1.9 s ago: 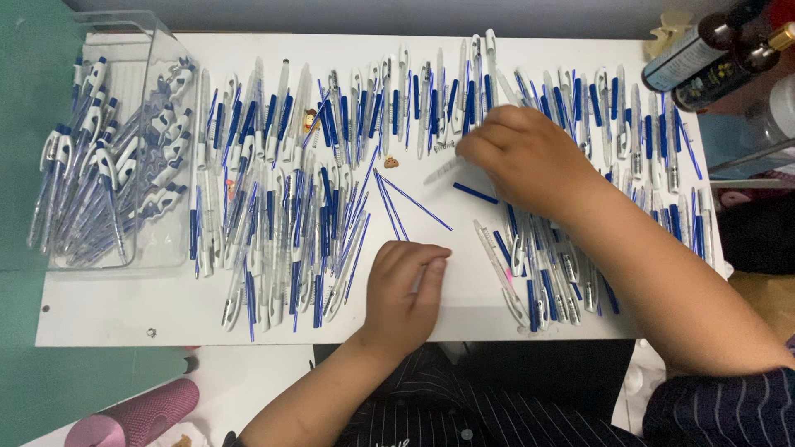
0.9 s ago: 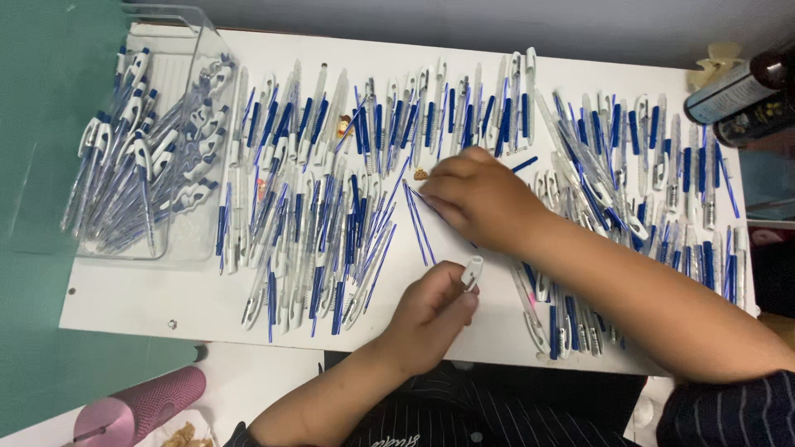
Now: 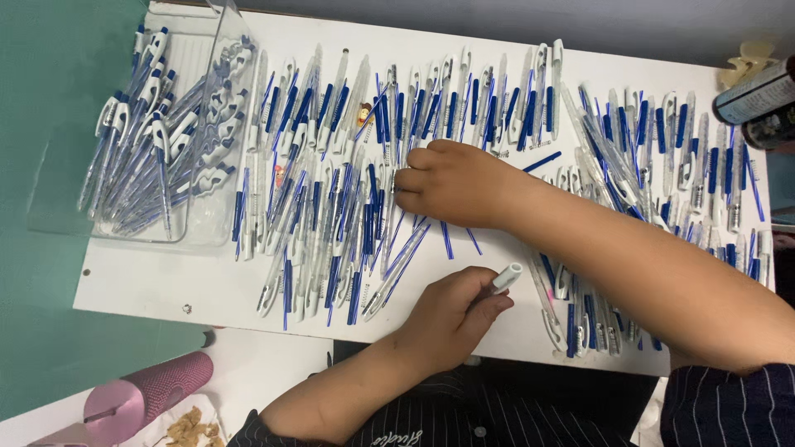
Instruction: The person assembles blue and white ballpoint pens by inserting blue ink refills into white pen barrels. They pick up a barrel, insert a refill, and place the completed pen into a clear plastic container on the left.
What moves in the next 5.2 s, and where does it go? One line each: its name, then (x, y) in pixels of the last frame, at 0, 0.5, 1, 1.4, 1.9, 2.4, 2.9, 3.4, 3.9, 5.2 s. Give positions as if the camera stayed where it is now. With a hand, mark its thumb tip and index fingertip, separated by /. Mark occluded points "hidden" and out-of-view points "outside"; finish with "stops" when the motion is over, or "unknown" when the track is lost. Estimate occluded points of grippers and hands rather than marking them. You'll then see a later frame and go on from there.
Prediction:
clear pen barrel with white clip: (502, 282) (485, 274) (455, 220) (506, 225) (538, 249) (532, 247) (480, 276) (421, 255) (430, 251) (542, 223)
thin blue ink refill: hidden hidden (496, 216) (539, 215) (664, 182) (593, 191) (511, 253) (434, 240) hidden hidden
dark blue pen plunger: (542, 161) (542, 161) (542, 161) (542, 161) (542, 161) (542, 161) (542, 161) (542, 161) (542, 161) (616, 168)
left hand: (504, 299)/(493, 302) (492, 282)/(493, 285) (500, 244)/(484, 211) (527, 244)/(530, 231) (533, 267)/(549, 240) (525, 267)/(538, 237) (476, 294)/(491, 267) (408, 265)/(447, 254) (426, 271)/(435, 262) (530, 233)/(549, 230)
right hand: (424, 190)/(410, 197) (466, 188)/(448, 193) (508, 250)/(504, 254) (513, 269)/(515, 272) (598, 228)/(592, 215) (563, 242)/(553, 223) (542, 250)/(538, 201) (520, 213)/(513, 200) (557, 270)/(552, 249) (640, 157)/(650, 141)

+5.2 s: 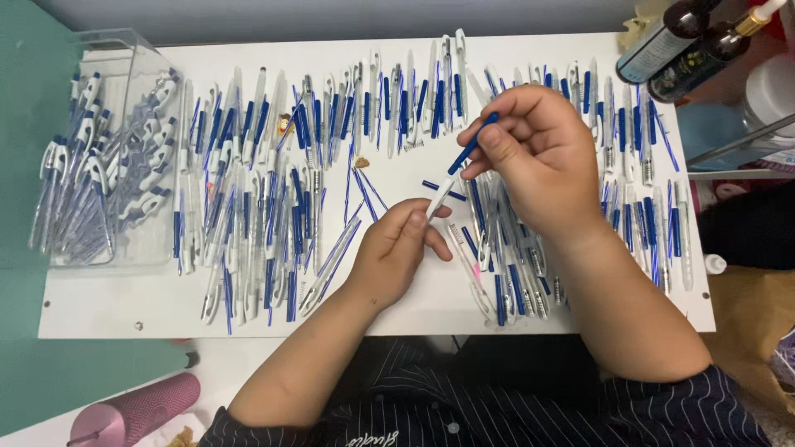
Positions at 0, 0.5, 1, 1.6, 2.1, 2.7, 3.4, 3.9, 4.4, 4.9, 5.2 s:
clear pen barrel with white clip: (435, 205) (423, 202) (427, 203) (422, 214) (408, 234) (407, 233) (413, 238) (412, 237) (415, 242) (419, 243) (421, 241)
dark blue pen plunger: (472, 144) (460, 148) (446, 162) hidden hidden (425, 181) (433, 193) (431, 191) hidden hidden hidden
left hand: (421, 215)/(447, 211) (409, 213)/(430, 208) (411, 217)/(436, 210) (407, 211)/(437, 216) (398, 210)/(433, 220) (401, 215)/(438, 215) (410, 223)/(443, 226) (408, 223)/(442, 226) (410, 226)/(443, 234) (417, 231)/(443, 241) (418, 230)/(442, 242)
right hand: (482, 131)/(487, 115) (471, 131)/(482, 118) (439, 159)/(438, 143) (424, 181)/(417, 195) (419, 188)/(409, 199) (431, 174)/(428, 169) (429, 181)/(436, 186) (436, 175)/(435, 183) (427, 190)/(436, 188) (428, 184)/(451, 201) (427, 175)/(447, 200)

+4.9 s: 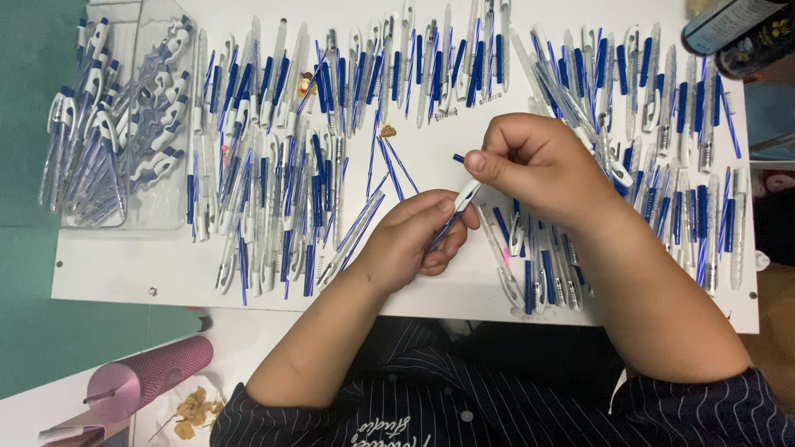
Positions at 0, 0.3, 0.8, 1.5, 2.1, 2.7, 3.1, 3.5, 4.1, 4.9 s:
clear pen barrel with white clip: (452, 220) (455, 218) (454, 220) (447, 211) (16, 112) hidden hidden hidden hidden hidden
clear pen barrel with white clip: (349, 241) (349, 241) (349, 241) (349, 241) (349, 241) (373, 204) (377, 195) (398, 207) (438, 230) (430, 214)
left hand: (452, 207)/(478, 220) (452, 206)/(477, 221) (454, 207)/(479, 222) (444, 197)/(468, 213) (39, 139)/(5, 105) (370, 224)/(363, 207) (363, 215)/(358, 215) (360, 248)/(379, 237) (438, 242)/(421, 186) (414, 230)/(431, 210)

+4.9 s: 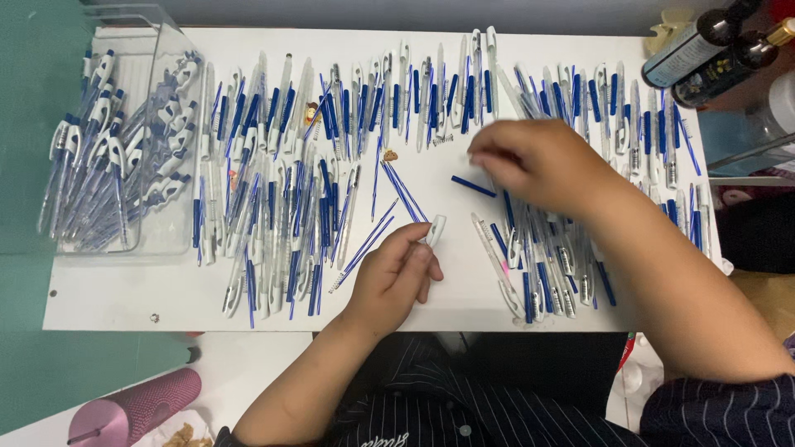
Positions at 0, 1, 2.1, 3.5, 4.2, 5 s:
clear pen barrel with white clip: (432, 236) (446, 257) (399, 230) (441, 255) (432, 247) (436, 250)
thin blue ink refill: (402, 196) (402, 196) (418, 185) (452, 240) hidden hidden
dark blue pen plunger: (473, 186) (473, 186) (473, 186) (473, 186) (445, 174) (459, 213)
left hand: (420, 251)/(435, 232) (426, 265)/(452, 253) (378, 245)/(404, 228) (423, 266)/(440, 248) (409, 255)/(435, 242) (417, 258)/(441, 243)
right hand: (484, 157)/(471, 150) (466, 239)/(449, 247) (462, 202)/(461, 201) (497, 230)/(455, 228) (455, 184)/(448, 176) (456, 206)/(465, 189)

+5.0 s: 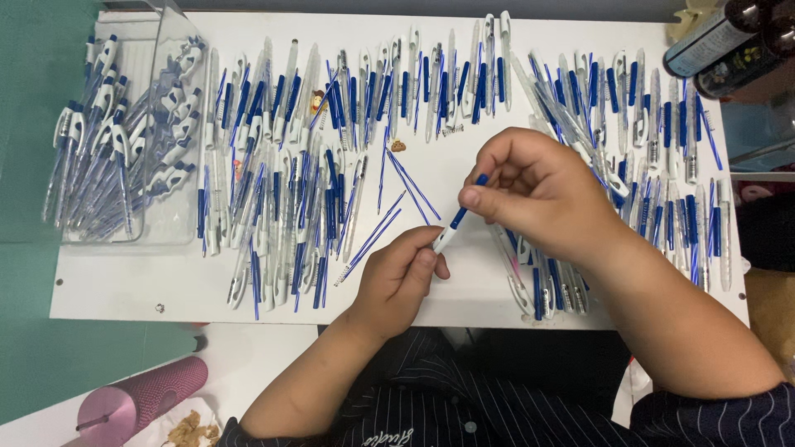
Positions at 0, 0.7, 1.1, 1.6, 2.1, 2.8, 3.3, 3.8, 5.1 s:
clear pen barrel with white clip: (442, 241) (424, 248) (434, 250) (434, 253) (433, 253) (427, 255) (447, 243) (482, 204) (478, 209)
dark blue pen plunger: (467, 202) (457, 208) (453, 210) (454, 211) (455, 212) hidden hidden hidden (506, 163)
left hand: (423, 249)/(447, 233) (416, 234)/(443, 221) (427, 234)/(458, 234) (429, 238)/(460, 243) (426, 239)/(459, 244) (422, 237)/(453, 246) (440, 224)/(471, 230) (480, 179)/(512, 193) (475, 190)/(510, 198)
right hand: (464, 195)/(473, 178) (430, 203)/(425, 223) (450, 196)/(442, 208) (451, 201)/(464, 217) (458, 190)/(457, 199) (440, 197)/(453, 217) (474, 175)/(474, 193) (520, 145)/(504, 148) (513, 160)/(496, 153)

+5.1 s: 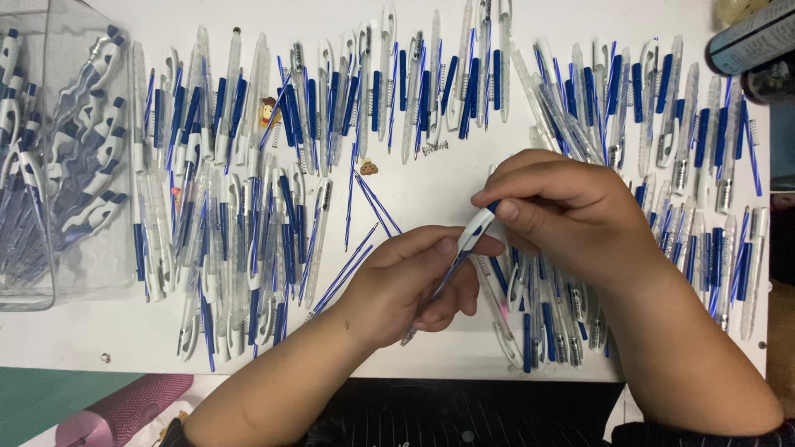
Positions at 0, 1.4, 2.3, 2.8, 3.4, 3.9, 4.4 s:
clear pen barrel with white clip: (456, 263) (448, 243) (439, 260) (400, 224) outside hidden hidden
dark blue pen plunger: (493, 206) (483, 187) (475, 205) (422, 149) outside hidden hidden
left hand: (452, 241)/(496, 247) (442, 233)/(484, 232) (436, 236)/(484, 243) (399, 208)/(439, 195) outside (285, 223)/(265, 246) (313, 213)/(312, 220)
right hand: (500, 208)/(479, 198) (510, 220)/(486, 170) (501, 217)/(484, 209) (562, 178)/(554, 118) unknown

